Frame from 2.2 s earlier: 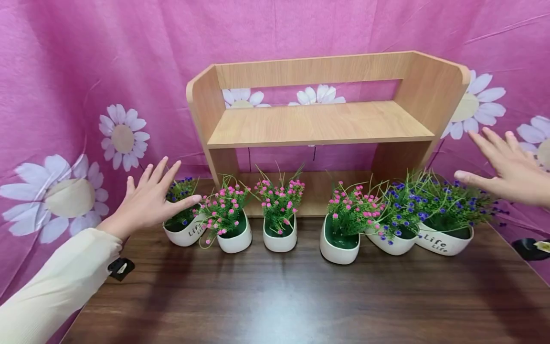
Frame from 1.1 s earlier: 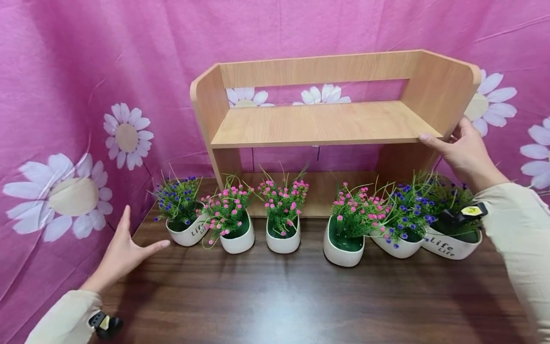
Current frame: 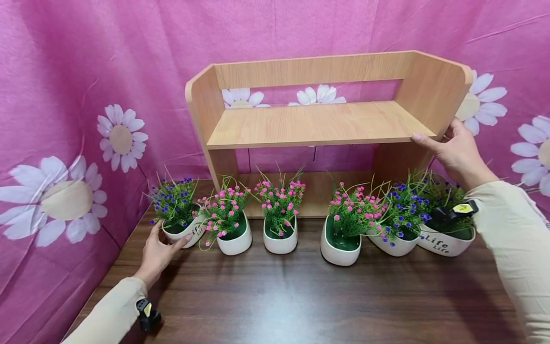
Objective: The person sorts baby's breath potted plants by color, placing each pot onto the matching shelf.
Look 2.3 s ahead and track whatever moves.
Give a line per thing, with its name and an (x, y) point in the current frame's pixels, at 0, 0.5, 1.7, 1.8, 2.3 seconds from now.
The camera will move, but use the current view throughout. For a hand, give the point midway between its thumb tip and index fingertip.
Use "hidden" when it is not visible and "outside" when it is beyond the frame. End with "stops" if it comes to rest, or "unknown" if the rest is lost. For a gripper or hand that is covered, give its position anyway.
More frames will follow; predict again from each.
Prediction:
white pot with blue flowers: (181, 219) (181, 219) (155, 195) (154, 192) (158, 158)
left hand: (176, 229) (175, 229) (156, 210) (156, 206) (163, 176)

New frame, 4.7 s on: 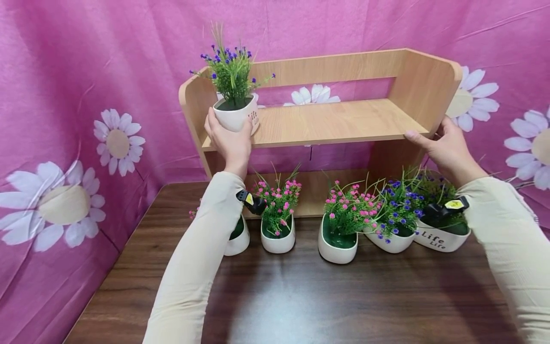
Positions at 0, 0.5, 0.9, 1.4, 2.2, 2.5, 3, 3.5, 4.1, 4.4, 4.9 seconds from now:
white pot with pink flowers: (237, 235) (237, 235) (237, 235) (237, 235) (237, 235) (237, 235) (237, 235) (237, 235) (237, 235) (230, 224) (229, 219)
left hand: (232, 111) (233, 112) (235, 113) (233, 114) (214, 140) (205, 161) (191, 194) (200, 231) (225, 243) (237, 241) (240, 236)

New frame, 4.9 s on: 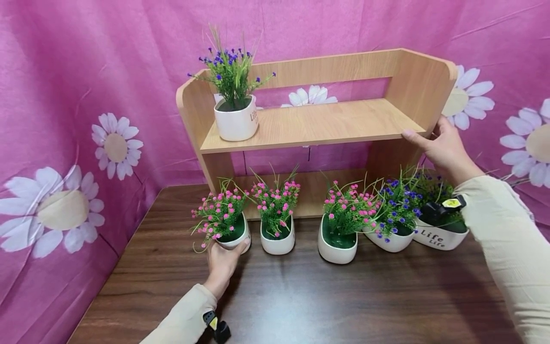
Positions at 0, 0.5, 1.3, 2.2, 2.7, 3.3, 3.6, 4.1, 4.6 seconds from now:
white pot with pink flowers: (228, 222) (221, 225) (228, 224) (248, 221) (253, 219) (248, 201) (248, 189) (249, 182) (249, 181)
white pot with pink flowers: (277, 221) (277, 221) (277, 221) (291, 221) (297, 223) stops
left hand: (240, 238) (226, 241) (233, 241) (255, 235) (259, 231) (254, 212) (255, 200) (256, 192) (255, 192)

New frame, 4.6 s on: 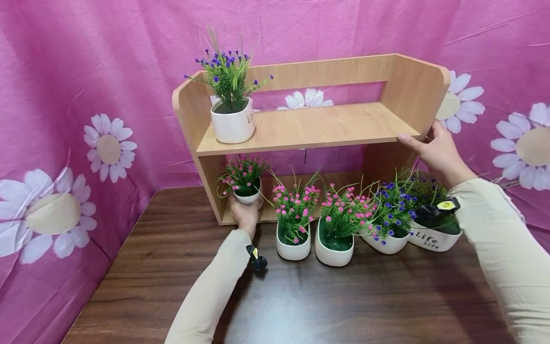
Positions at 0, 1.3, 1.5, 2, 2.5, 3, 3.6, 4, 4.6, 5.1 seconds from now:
left hand: (251, 195) (250, 195) (250, 197) (250, 209) (262, 223) (286, 239) (296, 239) stops

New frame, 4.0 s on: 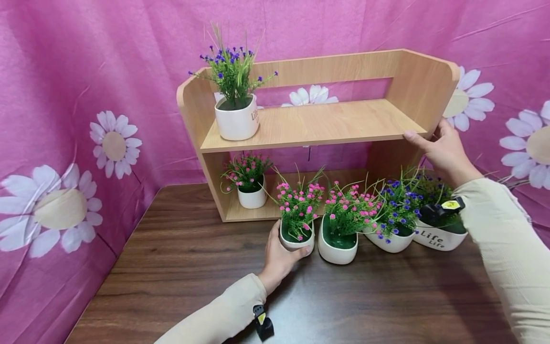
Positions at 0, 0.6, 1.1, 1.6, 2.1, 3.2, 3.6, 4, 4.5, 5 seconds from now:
white pot with pink flowers: (297, 222) (297, 222) (295, 220) (292, 218) (289, 199) (294, 178) (294, 179) (296, 178) stops
left hand: (301, 236) (301, 235) (299, 233) (296, 231) (291, 213) (296, 187) (297, 188) (301, 187) stops

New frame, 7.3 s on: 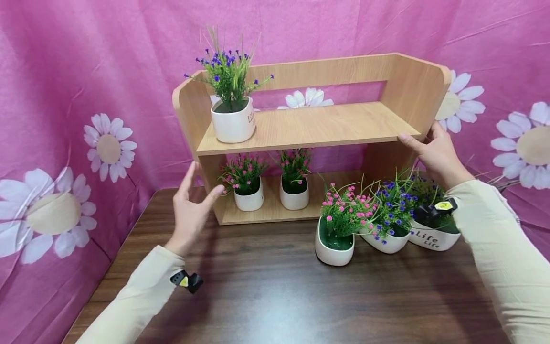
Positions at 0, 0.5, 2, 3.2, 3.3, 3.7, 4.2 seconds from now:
left hand: (210, 173) (194, 141) (209, 137) stops
right hand: (416, 123) (415, 123) (416, 124) (507, 168) (515, 175) (506, 211) (470, 228)

